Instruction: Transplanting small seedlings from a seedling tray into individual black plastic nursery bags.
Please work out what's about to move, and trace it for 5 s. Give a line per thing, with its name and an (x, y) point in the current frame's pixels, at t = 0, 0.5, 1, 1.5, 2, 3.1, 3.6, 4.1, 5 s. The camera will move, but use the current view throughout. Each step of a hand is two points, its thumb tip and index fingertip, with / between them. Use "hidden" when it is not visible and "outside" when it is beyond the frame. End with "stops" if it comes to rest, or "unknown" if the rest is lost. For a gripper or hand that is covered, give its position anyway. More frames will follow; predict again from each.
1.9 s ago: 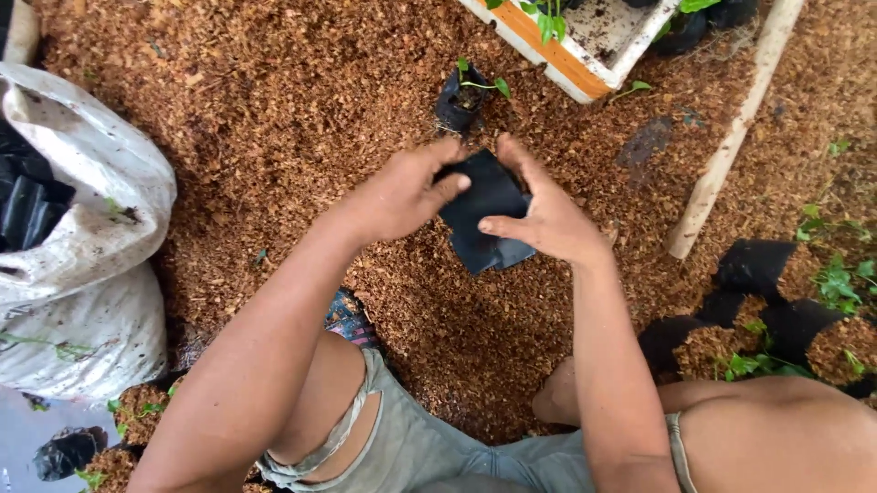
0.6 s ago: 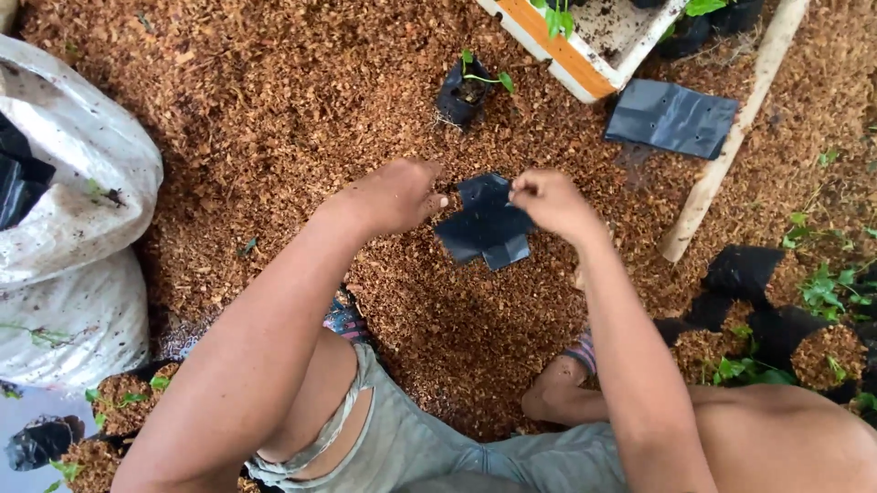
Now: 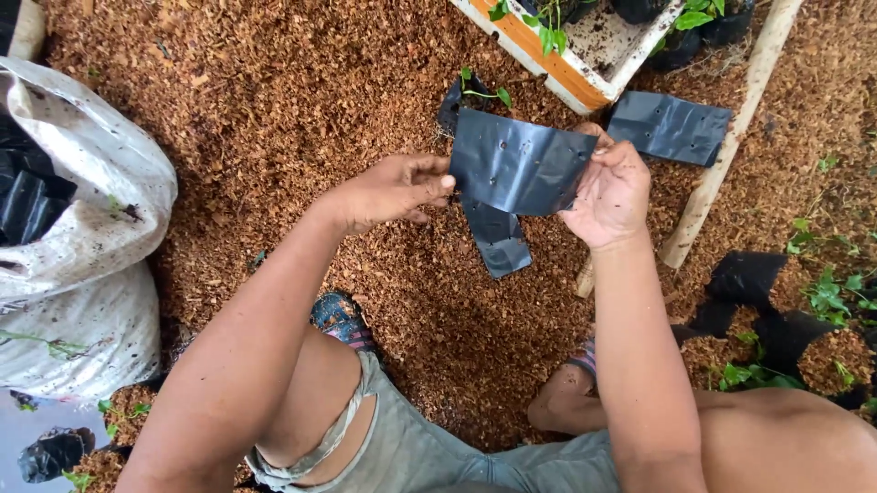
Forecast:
black plastic nursery bag: (518, 164) (464, 165) (482, 178) (472, 201) (468, 179) (483, 196) (481, 191) (474, 188) (489, 184)
left hand: (458, 190)/(455, 173) (462, 172)/(463, 167) (459, 181)/(443, 176) (440, 178)/(429, 153) (441, 164)/(435, 134) (471, 193)/(473, 165) (462, 158)/(454, 155) (502, 226)/(525, 209) (471, 218)/(487, 185)
right hand: (599, 154)/(582, 145) (567, 142)/(573, 135) (495, 171)/(493, 189) (497, 177)/(498, 189) (505, 190)/(507, 193) (497, 197)/(505, 155) (487, 195)/(482, 186) (497, 192)/(489, 200) (482, 241)/(486, 249)

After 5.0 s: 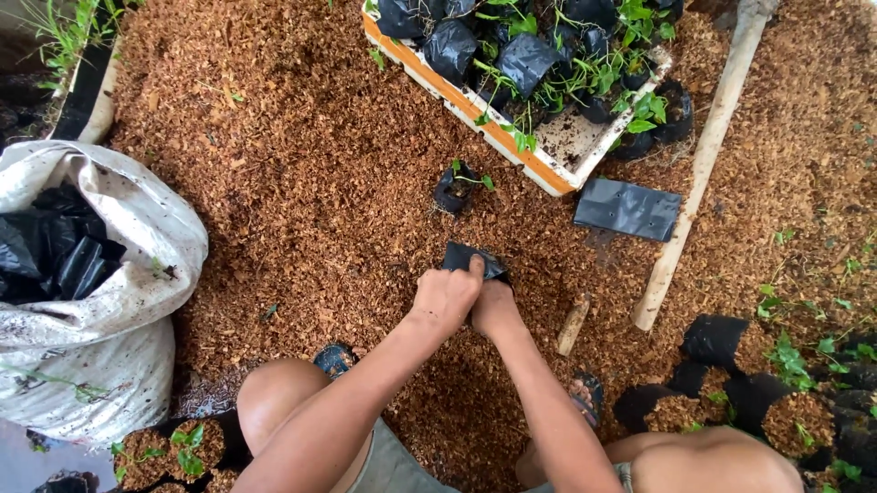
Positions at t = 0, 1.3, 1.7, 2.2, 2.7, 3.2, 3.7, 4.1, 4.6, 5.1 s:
black plastic nursery bag: (473, 264) (442, 224) (417, 196) (405, 182) (404, 214) (477, 252) (485, 276) (497, 280) stops
creased black nursery bag: hidden (545, 242) (669, 150) stops
left hand: (460, 288)/(474, 260) (418, 213)/(416, 203) (391, 192)/(385, 178) (374, 179)/(376, 163) (372, 198)/(375, 183) (447, 228)/(456, 224) (457, 271)/(480, 262) (474, 281)/(487, 256) (462, 292)/(474, 269) (464, 288)/(483, 263)
right hand: (473, 304)/(476, 312) (559, 246)/(556, 243) (626, 181)/(621, 174) (377, 298)/(372, 273) (463, 295)/(464, 293) (468, 294)/(489, 258) (506, 303)/(506, 275) (536, 251)/(551, 226) (521, 252)/(521, 240) (501, 337)/(514, 308)

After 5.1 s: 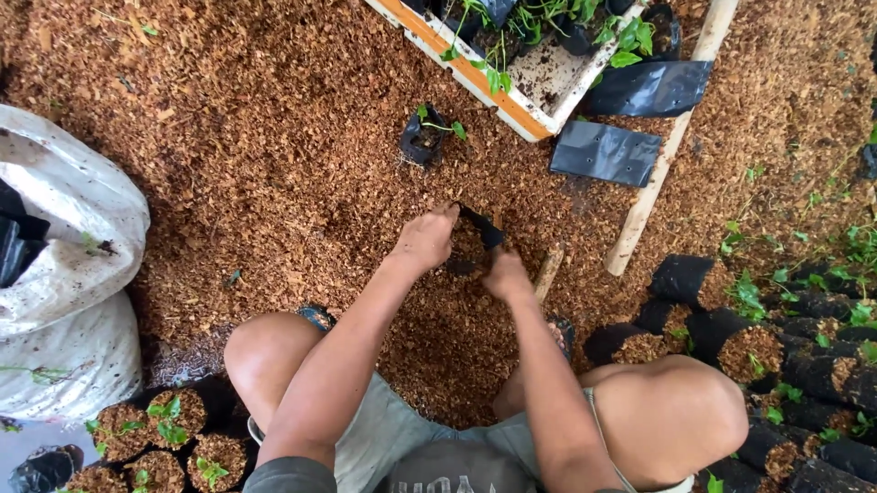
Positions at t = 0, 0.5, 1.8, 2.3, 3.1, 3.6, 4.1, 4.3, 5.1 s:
black plastic nursery bag: (471, 241) (468, 244) (463, 234) (462, 245) (454, 217) (459, 215) (461, 233) (467, 237) (449, 238)
left hand: (440, 245)/(459, 217) (439, 245)/(456, 224) (438, 226)/(420, 205) (432, 216)/(419, 222) (445, 254)/(427, 227) (439, 253)/(425, 223) (402, 251)/(396, 240) (443, 213)/(427, 218) (428, 235)/(410, 209)
right hand: (479, 289)/(491, 258) (466, 230)/(471, 205) (490, 232)/(499, 247) (515, 244)/(505, 257) (456, 256)/(460, 245) (472, 252)/(471, 255) (477, 273)/(479, 265) (501, 221)/(497, 232) (470, 242)/(460, 220)

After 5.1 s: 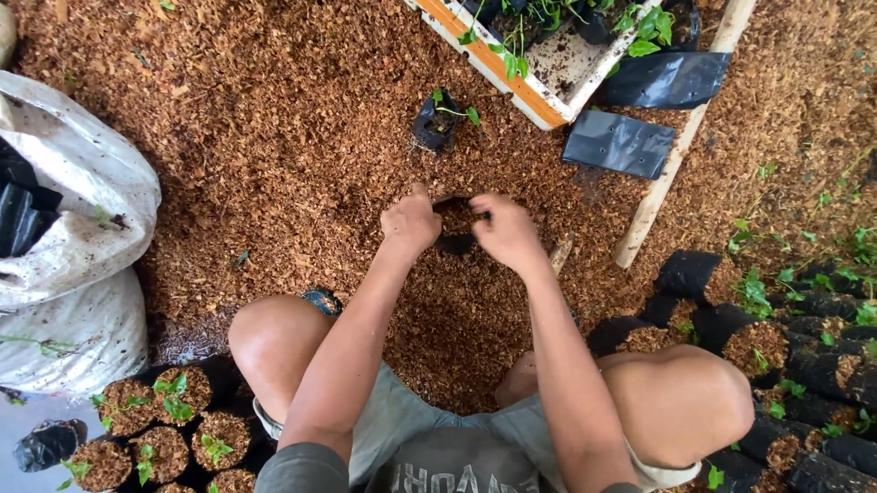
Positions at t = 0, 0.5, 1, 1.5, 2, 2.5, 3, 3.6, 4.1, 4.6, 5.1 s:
black plastic nursery bag: (456, 225) (458, 219) (458, 219) (452, 216) (445, 219) (452, 219) (455, 225) (456, 209) (452, 196) (456, 212) (459, 223)
left hand: (435, 222)/(417, 196) (427, 225)/(415, 194) (452, 255)/(452, 252) (444, 251)/(445, 252) (467, 265)/(465, 264) (448, 269)/(450, 264) (426, 230)/(434, 224) (441, 248)/(429, 230) (438, 231)/(420, 210) (427, 245)/(414, 222) (443, 199)/(427, 207)
right hand: (478, 227)/(469, 205) (439, 260)/(439, 257) (482, 256)/(476, 232) (474, 260)/(473, 263) (456, 212)/(453, 192) (467, 224)/(474, 194) (487, 232)/(491, 244) (466, 245)/(469, 233) (460, 235)/(465, 229) (469, 251)/(469, 254) (485, 203)/(493, 205)

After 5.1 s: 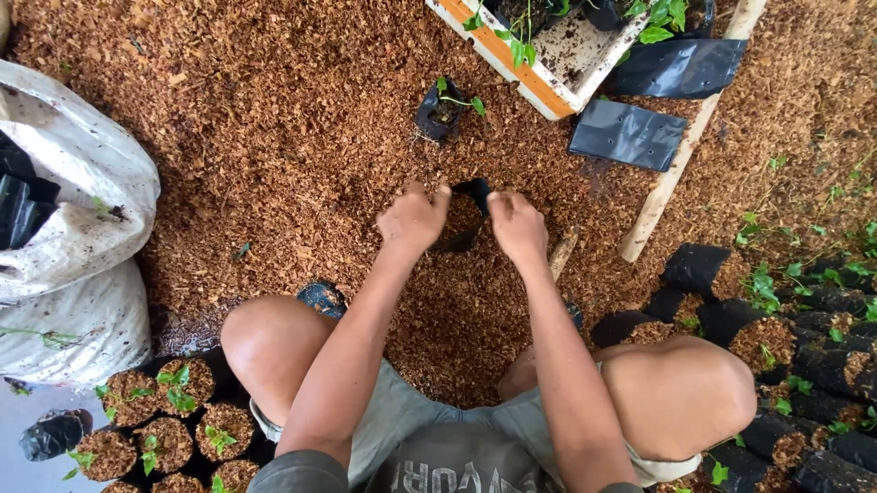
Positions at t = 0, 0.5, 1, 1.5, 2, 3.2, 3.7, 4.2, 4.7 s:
left hand: (445, 192)/(429, 200) (435, 218)/(414, 202) (435, 220)/(422, 188) (441, 226)/(444, 223) (445, 250)/(445, 252) (468, 213)/(472, 205) (440, 210)/(447, 204) (449, 201)/(444, 189) (423, 171)/(418, 155)
right hand: (489, 197)/(497, 199) (488, 214)/(491, 194) (447, 259)/(446, 256) (467, 236)/(453, 225) (470, 262)/(470, 259) (509, 210)/(507, 209) (479, 259)/(486, 234) (486, 143)/(489, 156) (466, 121)/(464, 124)

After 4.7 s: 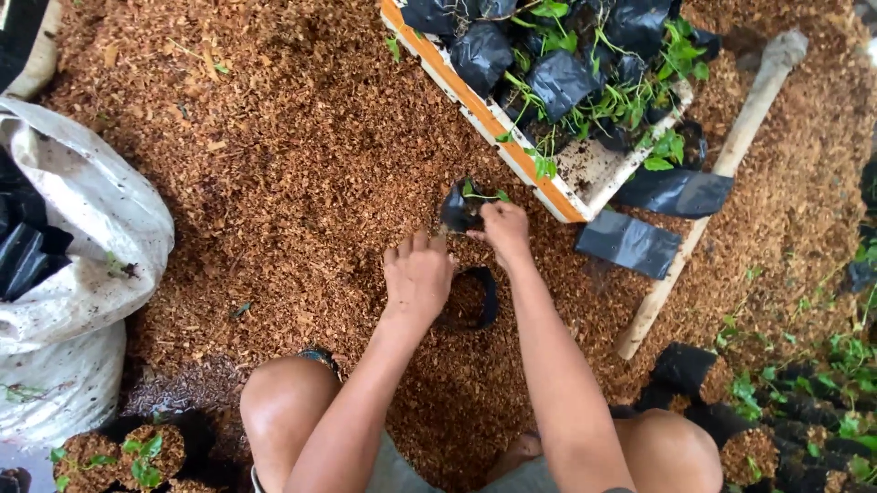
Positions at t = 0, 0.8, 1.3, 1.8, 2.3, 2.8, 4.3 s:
green seedling with root ball: (471, 203) (511, 227) (511, 238) (517, 249) (510, 250) (497, 257) (500, 233)
small muddy black seedling bag: (463, 208) (506, 230) (509, 246) (516, 259) (512, 262) (500, 271) (397, 226)
left hand: (444, 264)/(440, 248) (481, 238)/(464, 222) (492, 285)/(474, 228) (468, 275)/(473, 233) (472, 293)/(477, 245) (466, 297)/(468, 239) (324, 233)/(291, 214)
right hand: (483, 216)/(479, 216) (530, 233)/(529, 233) (518, 243)/(512, 238) (527, 246)/(516, 248) (518, 247)/(516, 242) (508, 250)/(503, 247) (529, 249)/(523, 241)

